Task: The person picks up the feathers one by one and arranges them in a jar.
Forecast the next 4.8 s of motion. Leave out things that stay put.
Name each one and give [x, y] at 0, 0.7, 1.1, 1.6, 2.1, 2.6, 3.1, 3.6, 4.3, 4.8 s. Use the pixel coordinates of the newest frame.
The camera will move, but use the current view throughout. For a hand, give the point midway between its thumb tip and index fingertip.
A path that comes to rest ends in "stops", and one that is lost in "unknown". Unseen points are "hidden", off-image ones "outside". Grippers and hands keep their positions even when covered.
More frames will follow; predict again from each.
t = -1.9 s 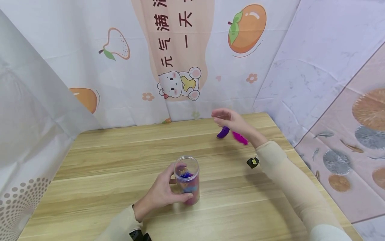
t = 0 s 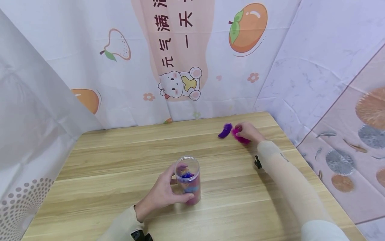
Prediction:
magenta feather: [241, 137] [240, 138] [240, 139] [241, 139] [241, 139] [237, 136] [227, 133] [218, 132] [212, 133] [209, 135]
right hand: [236, 132] [236, 135] [236, 136] [236, 135] [236, 133] [233, 129] [222, 125] [218, 124] [211, 125] [208, 126]

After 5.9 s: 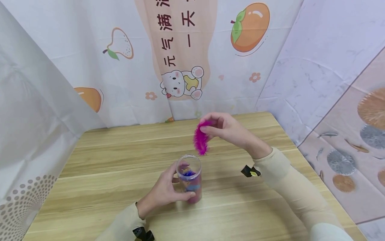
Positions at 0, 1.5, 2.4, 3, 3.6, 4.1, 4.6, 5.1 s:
magenta feather: [201, 139] [188, 150] [187, 152] [188, 152] [186, 156] [186, 157] [187, 157] [188, 173]
right hand: [199, 129] [186, 140] [185, 144] [185, 145] [184, 148] [186, 147] stops

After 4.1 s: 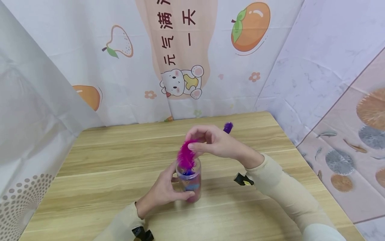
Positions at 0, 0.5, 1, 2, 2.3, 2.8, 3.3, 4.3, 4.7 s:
magenta feather: [186, 156] [187, 156] [188, 173] stops
right hand: [186, 147] [187, 146] [188, 147] [196, 129] [201, 122] [208, 122] [216, 126] [222, 136] [222, 138]

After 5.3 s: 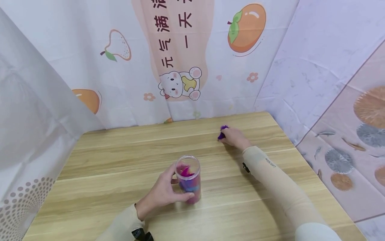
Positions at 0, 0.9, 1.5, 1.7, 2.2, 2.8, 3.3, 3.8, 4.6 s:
purple feather: [223, 133] [221, 133] [222, 132] [222, 132] [222, 132] [222, 132] [219, 136] [215, 129] [203, 133]
right hand: [220, 140] [219, 141] [221, 140] [221, 140] [222, 140] [221, 139] [220, 136] [216, 129] [204, 131]

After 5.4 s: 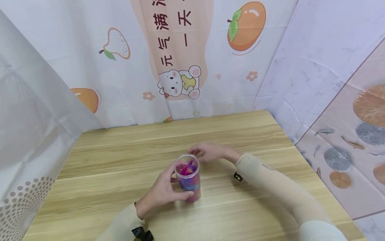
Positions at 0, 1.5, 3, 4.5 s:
purple feather: [192, 165] [190, 163] [191, 141] [183, 148]
right hand: [188, 161] [188, 169] [187, 145] [181, 148]

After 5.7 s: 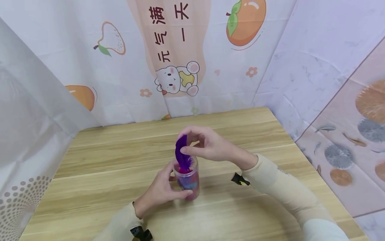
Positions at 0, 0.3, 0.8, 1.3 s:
purple feather: [182, 153] [183, 159] [183, 171] [183, 171]

